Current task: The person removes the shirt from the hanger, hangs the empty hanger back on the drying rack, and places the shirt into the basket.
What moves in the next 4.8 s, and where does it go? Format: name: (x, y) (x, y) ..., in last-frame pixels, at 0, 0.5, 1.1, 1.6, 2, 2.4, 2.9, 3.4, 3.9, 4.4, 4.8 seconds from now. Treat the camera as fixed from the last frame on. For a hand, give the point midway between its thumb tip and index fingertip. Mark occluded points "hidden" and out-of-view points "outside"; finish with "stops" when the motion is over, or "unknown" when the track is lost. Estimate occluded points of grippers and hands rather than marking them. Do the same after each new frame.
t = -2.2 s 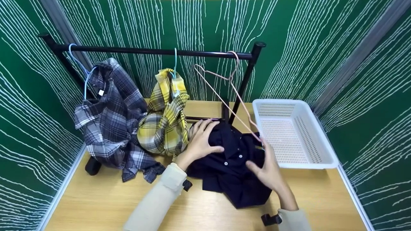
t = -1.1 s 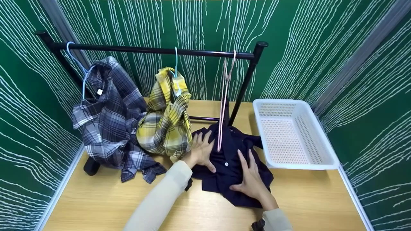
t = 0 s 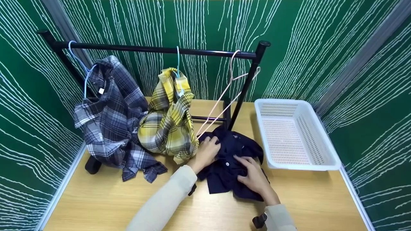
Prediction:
navy button-up shirt: (230, 162) (232, 162) (241, 149) (271, 139) (314, 117) (364, 83) (327, 97) (303, 118) (289, 130) (288, 133) (289, 135)
left hand: (226, 150) (228, 145) (242, 136) (269, 131) (307, 112) (349, 79) (322, 93) (297, 110) (287, 129) (291, 142) (289, 140)
right hand: (245, 164) (246, 166) (264, 151) (294, 138) (342, 117) (392, 84) (358, 90) (331, 110) (311, 130) (307, 145) (311, 149)

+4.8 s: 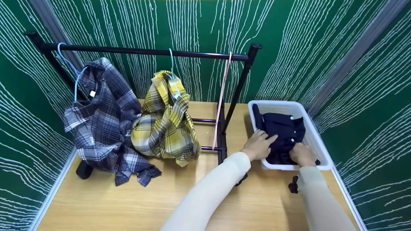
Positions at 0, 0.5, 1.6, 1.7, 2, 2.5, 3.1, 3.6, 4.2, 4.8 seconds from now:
left hand: (282, 140) (276, 139) (240, 158) (235, 161) (221, 161) (196, 149) (155, 89) (159, 73) (169, 71) (172, 79)
right hand: (304, 150) (306, 147) (278, 133) (275, 134) (271, 136) (266, 140) (264, 139) (261, 142) (259, 145) (259, 145)

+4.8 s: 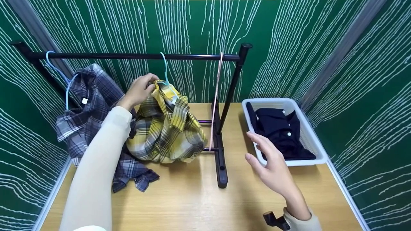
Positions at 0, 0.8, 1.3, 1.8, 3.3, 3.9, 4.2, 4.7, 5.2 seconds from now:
yellow plaid shirt: (165, 125) (169, 124) (173, 121) (181, 122) (192, 142) (193, 143) (193, 144) (191, 144) (190, 143)
turquoise hanger: (167, 84) (169, 87) (170, 83) (176, 79) (194, 112) (196, 115) (196, 116) (193, 117) (192, 117)
left hand: (165, 82) (160, 81) (160, 77) (164, 72) (171, 107) (169, 113) (169, 115) (177, 112) (187, 110)
right hand: (254, 143) (254, 138) (253, 131) (258, 127) (235, 122) (239, 124) (240, 125) (236, 126) (235, 126)

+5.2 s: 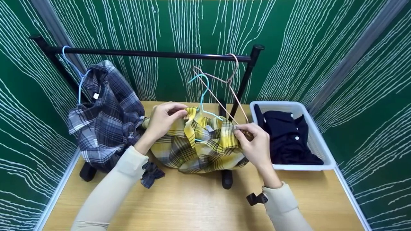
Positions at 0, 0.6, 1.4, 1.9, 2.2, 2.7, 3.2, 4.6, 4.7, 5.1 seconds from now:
turquoise hanger: (200, 116) (199, 116) (198, 115) (197, 115) (195, 115) (191, 114) (189, 113) (181, 110) stops
left hand: (196, 109) (202, 108) (204, 105) (205, 104) (205, 105) (201, 105) (198, 105) (190, 101) stops
right hand: (243, 127) (242, 128) (240, 127) (239, 128) (236, 129) (240, 132) (247, 135) (254, 141) (254, 141) (251, 143)

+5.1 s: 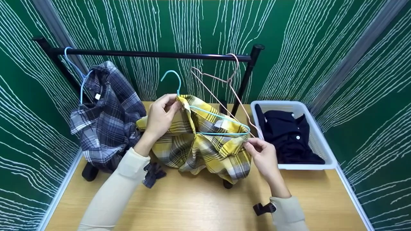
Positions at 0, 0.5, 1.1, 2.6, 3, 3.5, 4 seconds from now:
turquoise hanger: (181, 108) (182, 108) (182, 110) (186, 113) (188, 114) (194, 114) (205, 114)
left hand: (191, 99) (191, 99) (191, 100) (196, 104) (197, 105) (201, 106) (202, 106)
right hand: (252, 142) (248, 144) (243, 146) (231, 124) (230, 125) (238, 125) (250, 125)

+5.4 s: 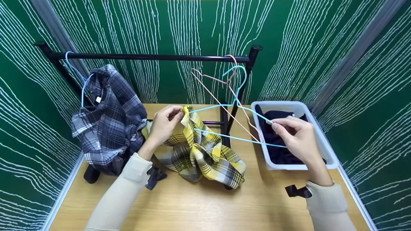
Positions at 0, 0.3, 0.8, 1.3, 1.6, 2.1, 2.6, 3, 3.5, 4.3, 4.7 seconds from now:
turquoise hanger: (236, 114) (238, 115) (241, 114) (242, 110) (241, 109) (240, 107) (238, 106) (235, 105) (227, 95) (220, 85) (215, 86)
left hand: (193, 110) (191, 113) (188, 119) (193, 132) (196, 141) (183, 99) (161, 48) (156, 53) (153, 57) stops
right hand: (281, 124) (284, 125) (287, 126) (286, 124) (285, 124) (283, 123) (281, 123) (277, 122) (266, 115) (249, 102) (245, 106)

